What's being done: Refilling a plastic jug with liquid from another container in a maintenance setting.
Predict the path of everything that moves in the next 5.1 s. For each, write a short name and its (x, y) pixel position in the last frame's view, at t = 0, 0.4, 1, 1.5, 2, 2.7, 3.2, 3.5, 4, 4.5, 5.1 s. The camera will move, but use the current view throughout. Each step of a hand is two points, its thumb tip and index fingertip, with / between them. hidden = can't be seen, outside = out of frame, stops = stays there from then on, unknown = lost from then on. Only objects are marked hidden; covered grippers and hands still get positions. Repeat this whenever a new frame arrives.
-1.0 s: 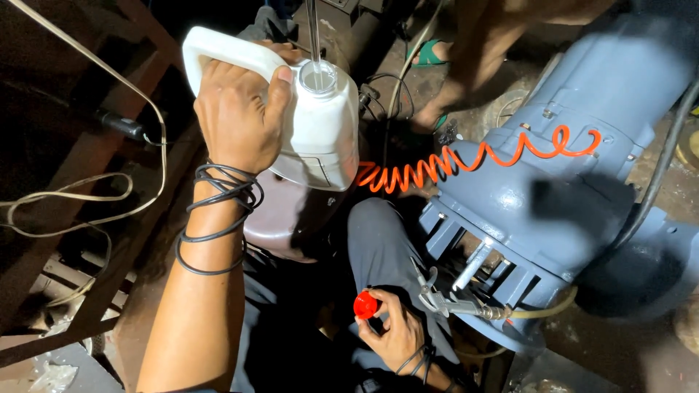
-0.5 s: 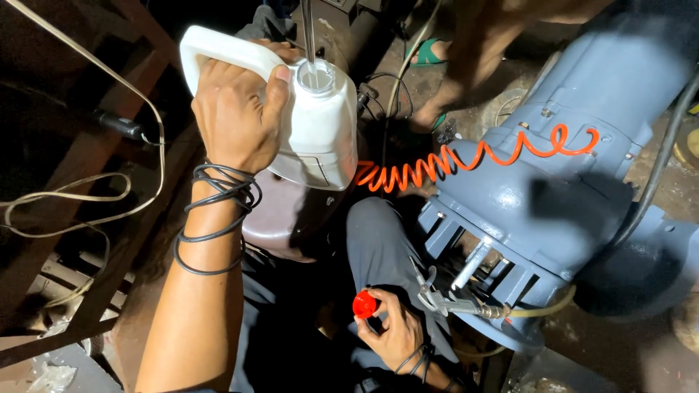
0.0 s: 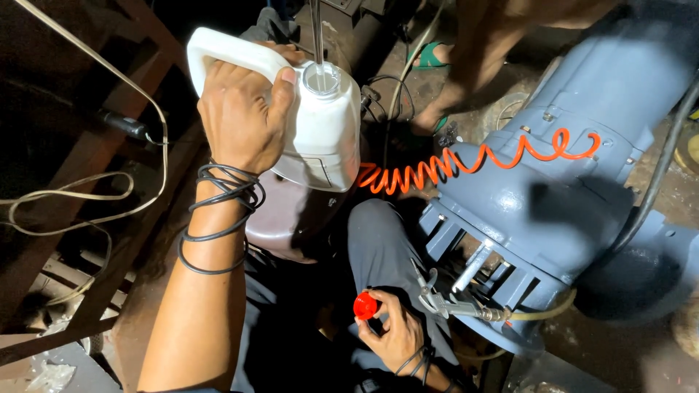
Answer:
small white plastic jug: (309, 116) (308, 116) (310, 118) (331, 137) (326, 137) (329, 136) (330, 135) (335, 135) (333, 131) (336, 132) (337, 135)
red jug cap: (366, 305) (365, 306) (366, 307) (352, 320) (336, 310) (336, 322) (353, 320) stops
left hand: (290, 70)/(299, 64) (289, 69)/(298, 64) (290, 74)/(298, 65) (287, 87)/(280, 87) (292, 93)/(277, 109) (295, 90)/(288, 102) (294, 87)/(291, 99) (302, 86)/(318, 77) stops
right hand: (361, 323)/(374, 289) (361, 322)/(374, 289) (361, 323)/(374, 291) (351, 325)/(354, 304) (337, 308)/(336, 295) (328, 335)/(341, 307) (350, 331)/(362, 309) (349, 330)/(362, 310) (353, 334)/(366, 307) (350, 332)/(367, 306) (347, 335)/(367, 307)

